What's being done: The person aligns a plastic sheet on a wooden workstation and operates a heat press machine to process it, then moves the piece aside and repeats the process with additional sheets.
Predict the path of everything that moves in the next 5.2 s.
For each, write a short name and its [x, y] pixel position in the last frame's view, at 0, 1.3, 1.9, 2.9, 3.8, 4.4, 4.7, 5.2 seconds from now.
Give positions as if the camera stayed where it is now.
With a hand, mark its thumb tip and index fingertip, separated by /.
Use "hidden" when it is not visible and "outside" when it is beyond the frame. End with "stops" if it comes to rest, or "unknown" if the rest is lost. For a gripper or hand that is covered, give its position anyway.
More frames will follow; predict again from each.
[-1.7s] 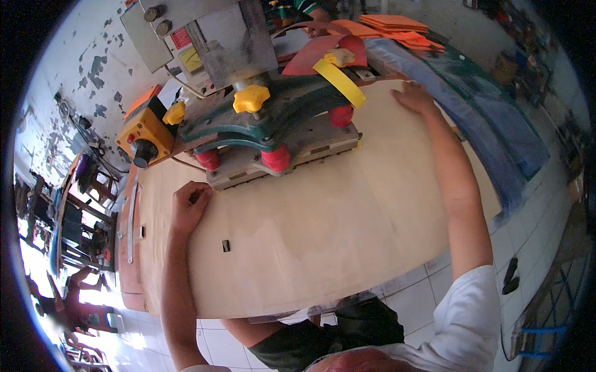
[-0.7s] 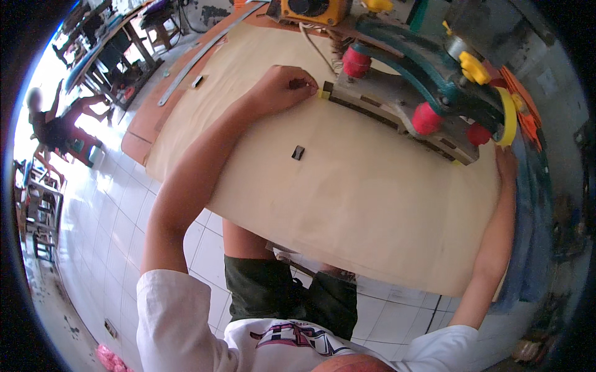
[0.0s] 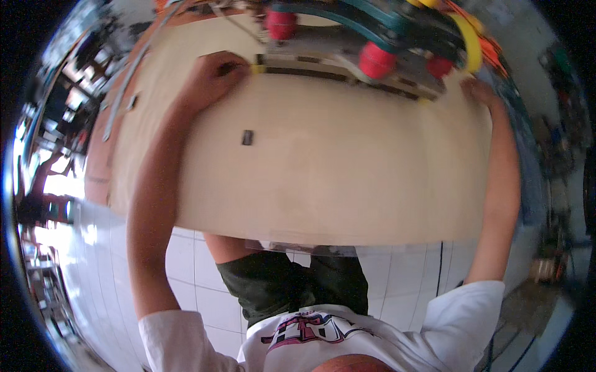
left hand: [247, 67]/[248, 63] [236, 68]/[237, 67] [237, 72]/[236, 73] [233, 73]/[232, 74] [237, 77]/[236, 77] [236, 75]/[232, 76] stops
right hand: [471, 84]/[474, 82] [515, 169]/[521, 160] [514, 155]/[519, 150] [507, 152]/[509, 159] [510, 155]/[510, 152] stops

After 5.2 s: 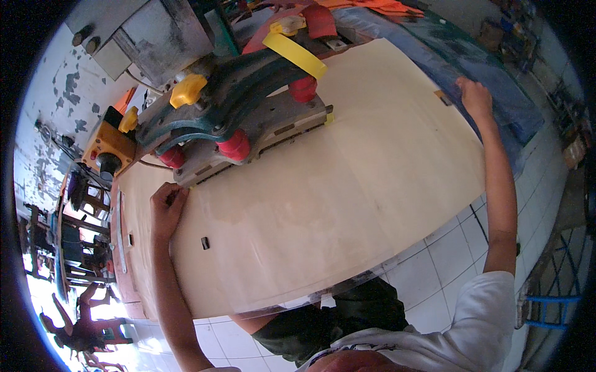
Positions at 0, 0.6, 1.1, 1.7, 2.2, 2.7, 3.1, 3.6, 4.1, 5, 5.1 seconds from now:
long clear plastic sheet: hidden hidden hidden hidden hidden hidden hidden [480, 106] [503, 119] [507, 111] [507, 109]
left hand: [183, 191]/[182, 192] [182, 193]/[182, 192] [175, 207]/[176, 205] [408, 250]/[412, 235] [467, 118]/[462, 99] [477, 116]/[466, 93] [475, 116]/[465, 96] [476, 119]/[469, 103] [475, 117]/[471, 100] [477, 119]/[474, 102] [482, 119]/[478, 99]
right hand: [464, 86]/[460, 81] [463, 84]/[460, 82] [461, 82]/[460, 80] [461, 80]/[463, 82] [461, 85]/[461, 87] [462, 85]/[463, 85] [460, 82]/[462, 85] [482, 110]/[474, 90] [524, 124]/[520, 116] unknown

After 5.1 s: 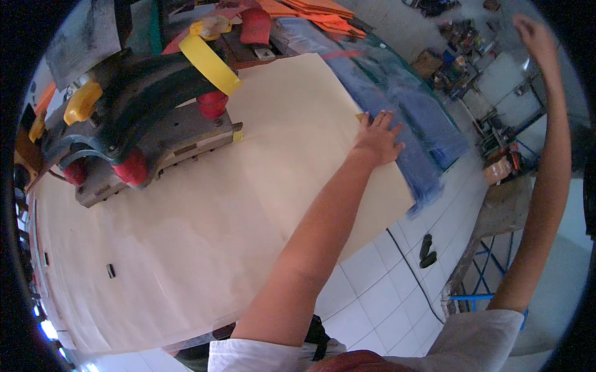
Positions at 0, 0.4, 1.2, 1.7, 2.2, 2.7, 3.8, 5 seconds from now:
long clear plastic sheet: [432, 137] [436, 133] [396, 111] [347, 99] [347, 91] [406, 78] [388, 317] [275, 370]
left hand: [402, 144]/[400, 124] [403, 123]/[392, 125] [383, 106]/[385, 102] [377, 99]/[376, 76] [385, 92]/[381, 69] [460, 74]/[456, 37] [431, 343]/[457, 309] outside

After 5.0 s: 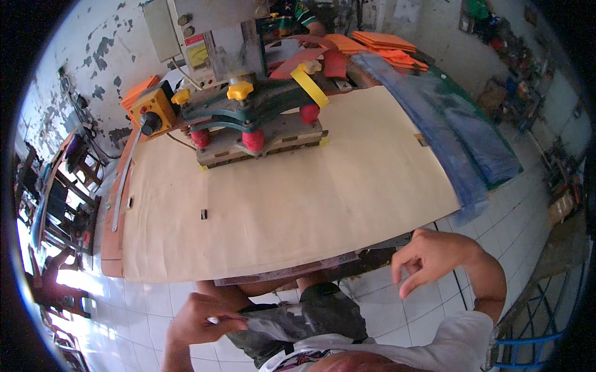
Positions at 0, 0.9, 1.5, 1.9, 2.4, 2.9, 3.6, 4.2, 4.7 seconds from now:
long clear plastic sheet: [312, 312] [301, 223] [301, 220] [272, 216] [270, 198] [266, 192] [259, 185] [260, 182] [279, 184]
left hand: [244, 327]/[241, 321] [136, 256]/[133, 252] [122, 243]/[121, 242] [108, 211]/[112, 213] [139, 193]/[137, 200] [136, 191]/[130, 190] [131, 203]/[127, 193] [129, 207]/[123, 198] [125, 206]/[120, 199]
right hand: [403, 298]/[402, 282] [460, 180]/[469, 175] [467, 174]/[469, 171] [469, 137]/[467, 139] [426, 133]/[428, 135] [431, 130]/[435, 124] [440, 137]/[441, 128] [427, 136]/[429, 129] [424, 142]/[425, 137]

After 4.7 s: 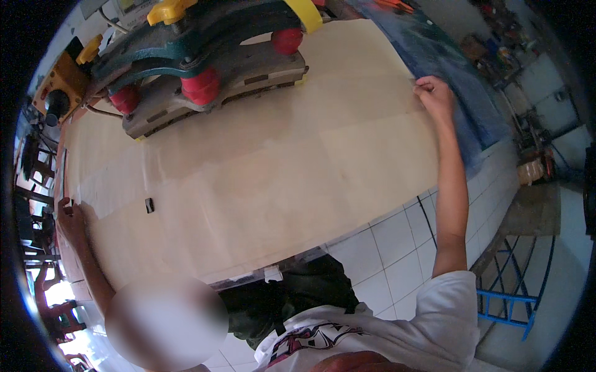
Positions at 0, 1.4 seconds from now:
left hand: [73, 205]/[67, 199] [101, 183]/[87, 173]
right hand: [416, 88]/[418, 83] [357, 81]/[377, 63]

